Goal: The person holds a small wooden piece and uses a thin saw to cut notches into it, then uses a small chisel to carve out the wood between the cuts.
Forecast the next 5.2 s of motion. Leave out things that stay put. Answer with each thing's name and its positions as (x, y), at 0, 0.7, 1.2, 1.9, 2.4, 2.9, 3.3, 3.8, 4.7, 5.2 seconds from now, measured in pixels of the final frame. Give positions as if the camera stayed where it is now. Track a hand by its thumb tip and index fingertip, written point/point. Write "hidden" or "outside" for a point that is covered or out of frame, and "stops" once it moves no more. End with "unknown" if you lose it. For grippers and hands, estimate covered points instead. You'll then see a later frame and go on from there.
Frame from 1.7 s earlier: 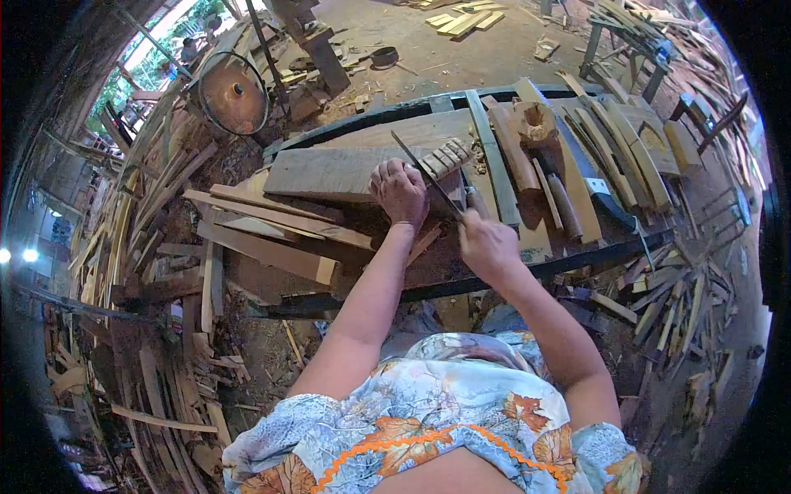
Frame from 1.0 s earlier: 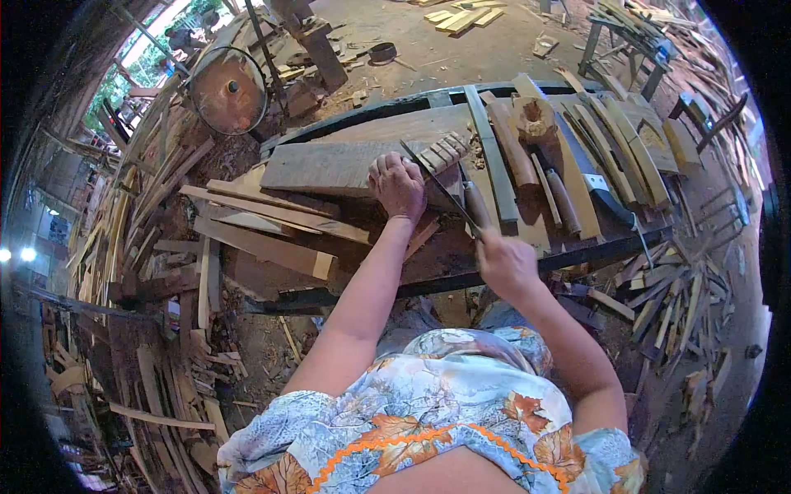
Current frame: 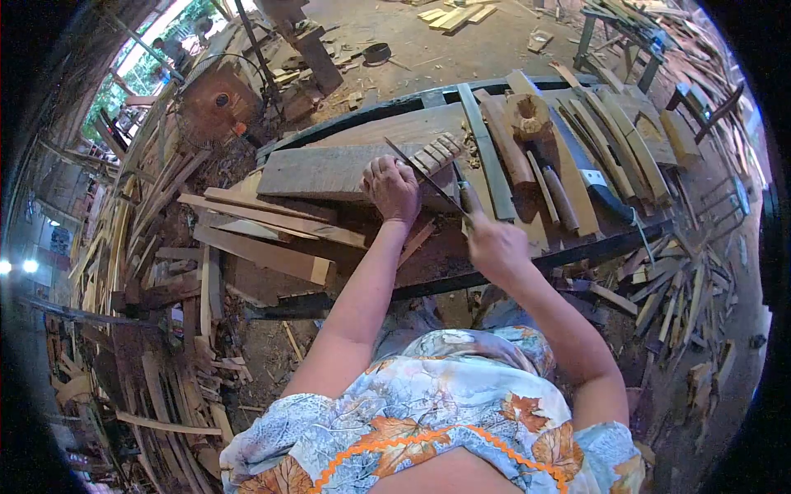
small notched wooden piece: (430, 157) (430, 157) (429, 157) (429, 157) (429, 158) (430, 158) (427, 158) (428, 158) (451, 144) (404, 148)
thin dark file-like saw: (429, 180) (422, 172) (460, 212) (454, 206) (444, 198) (415, 164) (422, 173) (475, 122) (526, 150) (529, 148)
left hand: (399, 165)/(394, 164) (400, 164)/(395, 163) (400, 164)/(394, 164) (401, 165)/(395, 164) (399, 165)/(394, 165) (400, 165)/(395, 164) (398, 167)/(392, 164) (399, 163)/(393, 164) (456, 164)/(437, 139) (394, 125)/(420, 133)
right hand: (476, 231)/(478, 228) (467, 222)/(469, 219) (500, 268)/(506, 266) (498, 259)/(503, 254) (492, 260)/(493, 254) (456, 212)/(459, 209) (461, 223)/(463, 219) (498, 190)/(499, 189) (530, 209)/(531, 214) (530, 211)/(530, 216)

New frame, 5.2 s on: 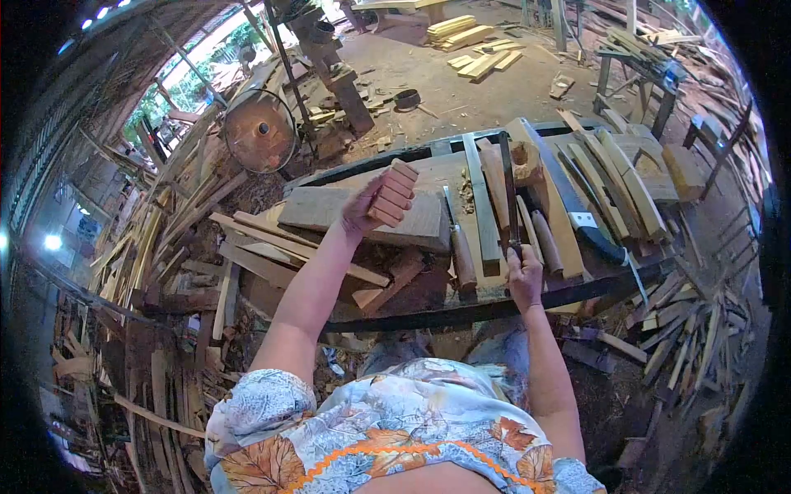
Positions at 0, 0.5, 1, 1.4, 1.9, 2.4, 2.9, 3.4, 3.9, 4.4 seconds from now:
small notched wooden piece: (393, 193) (397, 214) (408, 224) (431, 206) (426, 205) (423, 205) (416, 207) stops
thin dark file-like saw: (510, 193) (510, 192) (510, 191) (510, 190) (506, 193) (429, 191) (424, 195) (446, 227) (441, 217) (416, 180)
left hand: (384, 172)/(409, 180) (385, 192)/(414, 196) (412, 212)/(424, 206) (436, 220)/(429, 192) (420, 208)/(415, 202) (414, 204)/(410, 202) stops
right hand: (510, 252)/(511, 257) (510, 252)/(511, 255) (511, 250)/(511, 254) (510, 252)/(512, 255) (509, 250)/(511, 255) (452, 234)/(465, 236) (450, 238)/(463, 236) (475, 285)/(485, 282) (468, 271)/(479, 269) (444, 223)/(451, 222)

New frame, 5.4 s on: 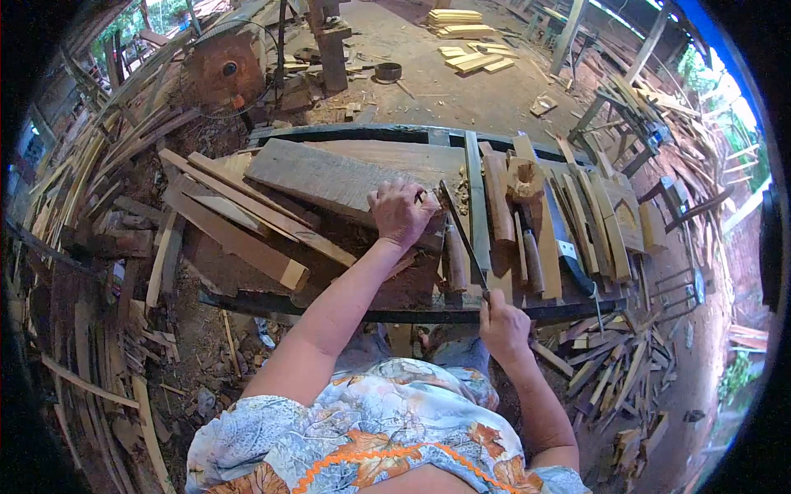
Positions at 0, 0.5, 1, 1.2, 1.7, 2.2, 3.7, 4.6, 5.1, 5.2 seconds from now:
thin dark file-like saw: (465, 240) (445, 191) (444, 181) (446, 184) (453, 192) (469, 237) (451, 191) (442, 170) (453, 194) (439, 169)
right hand: (483, 300)/(492, 300) (464, 246)/(471, 248) (463, 237)/(465, 241) (463, 240)/(464, 239) (474, 249)/(475, 249) (491, 305)/(495, 300) (473, 248)/(477, 249) (463, 226)/(463, 224) (471, 245)/(477, 245) (456, 215)/(461, 215)

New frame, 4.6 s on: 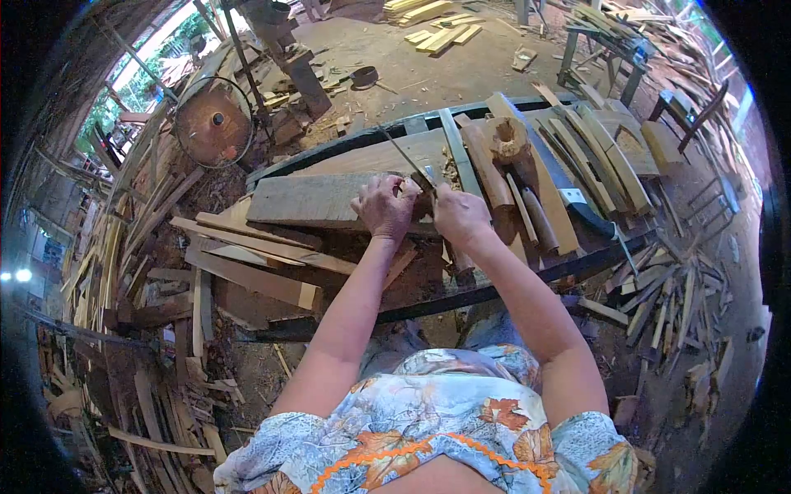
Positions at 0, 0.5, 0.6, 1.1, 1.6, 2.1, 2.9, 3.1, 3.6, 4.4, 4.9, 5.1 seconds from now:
thin dark file-like saw: (408, 158) (425, 178) (406, 159) (463, 220) (413, 173) (418, 184) (422, 190) (438, 207) (437, 209) (442, 214) (438, 211) (435, 203)
right hand: (446, 206)/(447, 203) (458, 222)/(466, 220) (436, 197)/(444, 195) (502, 276)/(511, 275) (452, 223)/(461, 220) (452, 232)/(462, 227) (462, 243)/(465, 238) (480, 261)/(483, 258) (474, 264)/(479, 261) (479, 266)/(484, 266) (477, 266)/(480, 260) (474, 255)/(479, 252)

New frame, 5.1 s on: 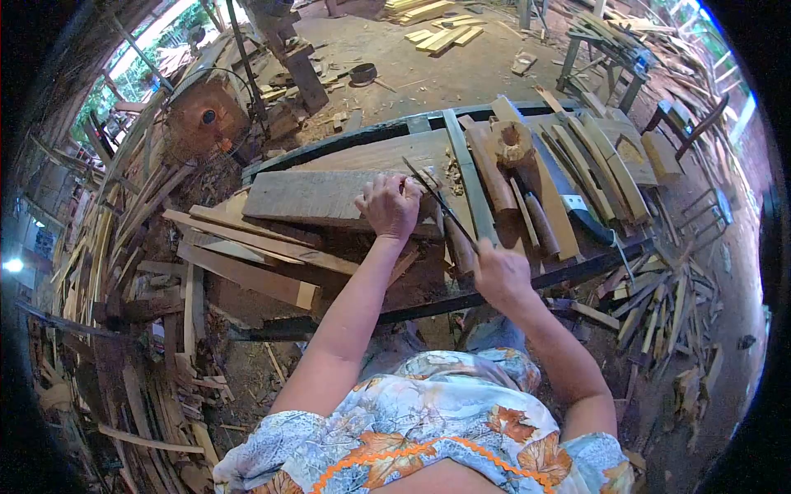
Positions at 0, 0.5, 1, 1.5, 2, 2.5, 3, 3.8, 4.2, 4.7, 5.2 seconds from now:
thin dark file-like saw: (442, 205) (451, 219) (426, 184) (466, 228) (418, 178) (426, 195) (413, 179) (444, 220) (406, 169) (407, 174) (458, 197)
left hand: (409, 183)/(402, 180) (409, 182)/(402, 179) (409, 182)/(402, 181) (404, 183)/(399, 181) (401, 185)/(398, 181) (401, 184)/(398, 180) (400, 184)/(398, 180) (400, 182)/(398, 181) (401, 183)/(396, 182) (396, 191)/(389, 190) (395, 192)/(388, 190)
right hand: (480, 259)/(485, 256) (487, 275)/(491, 273) (462, 236)/(463, 230) (502, 288)/(513, 288) (453, 232)/(461, 230) (463, 251)/(463, 227) (449, 228)/(451, 225) (482, 280)/(485, 271) (443, 218)/(443, 214) (445, 224)/(447, 222) (496, 273)/(504, 272)

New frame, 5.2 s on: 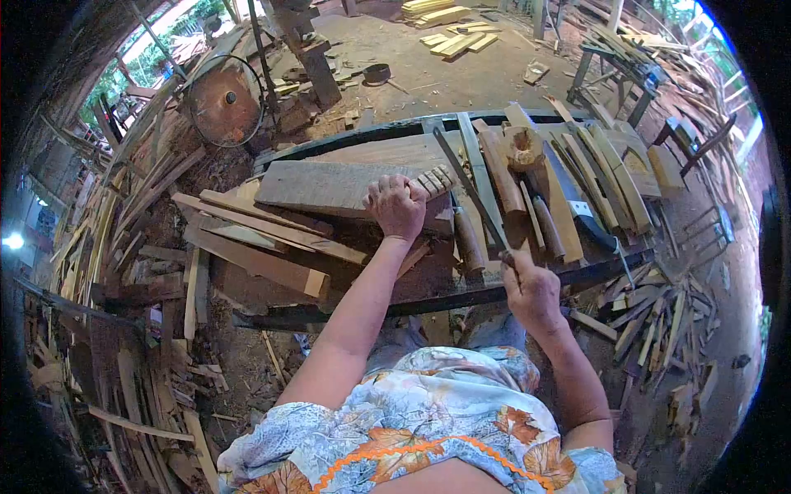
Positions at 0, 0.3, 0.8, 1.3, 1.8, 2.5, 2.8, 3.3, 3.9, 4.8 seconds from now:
thin dark file-like saw: (473, 193) (429, 180) (431, 193) (414, 172) (431, 192) (426, 184) (424, 179) (448, 217) (427, 172) (438, 186)
right hand: (506, 267)/(513, 267) (467, 238)/(474, 234) (460, 245)/(469, 244) (449, 220)/(451, 216) (466, 244)/(470, 242) (463, 236)/(465, 234) (459, 232)/(459, 230) (480, 276)/(487, 272) (462, 220)/(466, 219) (474, 240)/(475, 236)

